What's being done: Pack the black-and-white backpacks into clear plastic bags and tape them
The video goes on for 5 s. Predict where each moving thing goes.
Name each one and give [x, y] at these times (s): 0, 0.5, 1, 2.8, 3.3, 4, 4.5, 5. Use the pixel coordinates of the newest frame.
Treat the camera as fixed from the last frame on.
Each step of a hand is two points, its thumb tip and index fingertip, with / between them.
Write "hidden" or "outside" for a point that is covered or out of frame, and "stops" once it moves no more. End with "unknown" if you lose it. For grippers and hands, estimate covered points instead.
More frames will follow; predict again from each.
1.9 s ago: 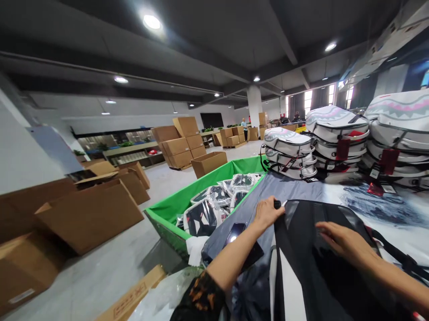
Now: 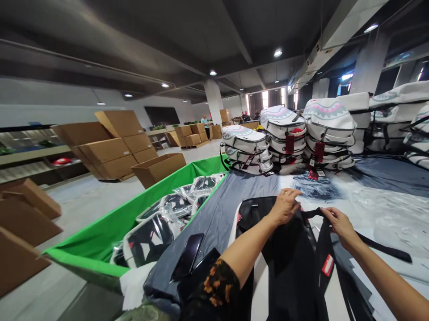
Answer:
black-and-white backpack: [285, 263] [290, 268] [275, 257] [272, 242] [280, 251] [283, 294] [282, 279] [270, 267]
left hand: [298, 206]/[306, 198] [288, 221]/[290, 227] [278, 290]/[281, 278] [256, 221]/[236, 202] [254, 218]/[247, 206] [255, 232]/[256, 225] [259, 214]/[257, 213] [271, 236]/[263, 219]
right hand: [319, 206]/[321, 215] [318, 197]/[319, 203] [273, 201]/[276, 197] [242, 207]/[244, 211] unknown

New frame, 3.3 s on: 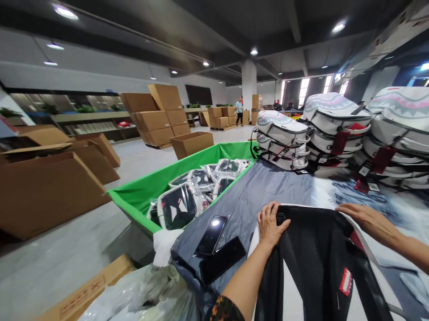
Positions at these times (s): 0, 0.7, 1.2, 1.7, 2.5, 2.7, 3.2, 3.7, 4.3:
black-and-white backpack: [318, 272] outside [312, 302] [300, 283] [305, 281] [303, 278] [305, 274] [300, 271] [310, 298]
left hand: [287, 221]/[281, 205] [289, 238]/[290, 230] [292, 218]/[289, 216] [308, 249]/[297, 225] [285, 218]/[287, 213] [314, 268]/[309, 269] [307, 296]/[303, 264] [297, 277]/[294, 247] [318, 305]/[301, 256]

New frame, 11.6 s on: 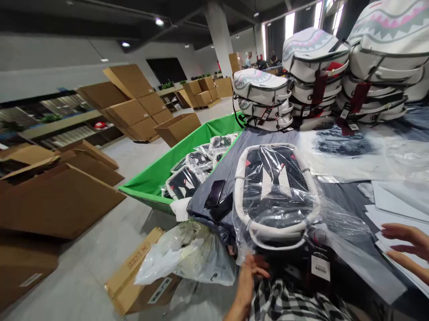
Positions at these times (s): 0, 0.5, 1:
dark red hang tag with barcode: [320, 266] [321, 277] [343, 301]
left hand: [244, 250]/[260, 257] [323, 258]/[317, 257] [331, 272]/[326, 266]

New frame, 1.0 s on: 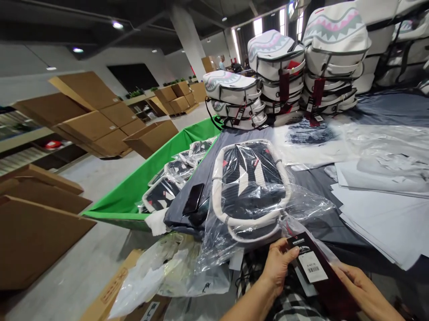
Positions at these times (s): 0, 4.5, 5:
black-and-white backpack: [251, 184] [271, 182] [271, 184]
clear plastic bag: [255, 196] [274, 207] [278, 208]
left hand: [302, 248]/[301, 244] [212, 256]/[216, 261] [209, 271]/[218, 264]

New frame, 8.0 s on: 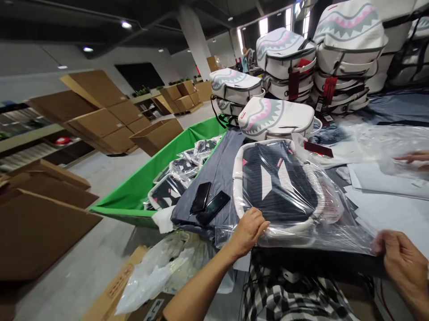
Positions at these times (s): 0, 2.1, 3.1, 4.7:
clear plastic bag: [288, 196] [282, 197] [280, 196] [277, 200]
left hand: [269, 220]/[264, 230] [275, 223]/[266, 230] [272, 219]/[266, 228] [248, 218]/[245, 221]

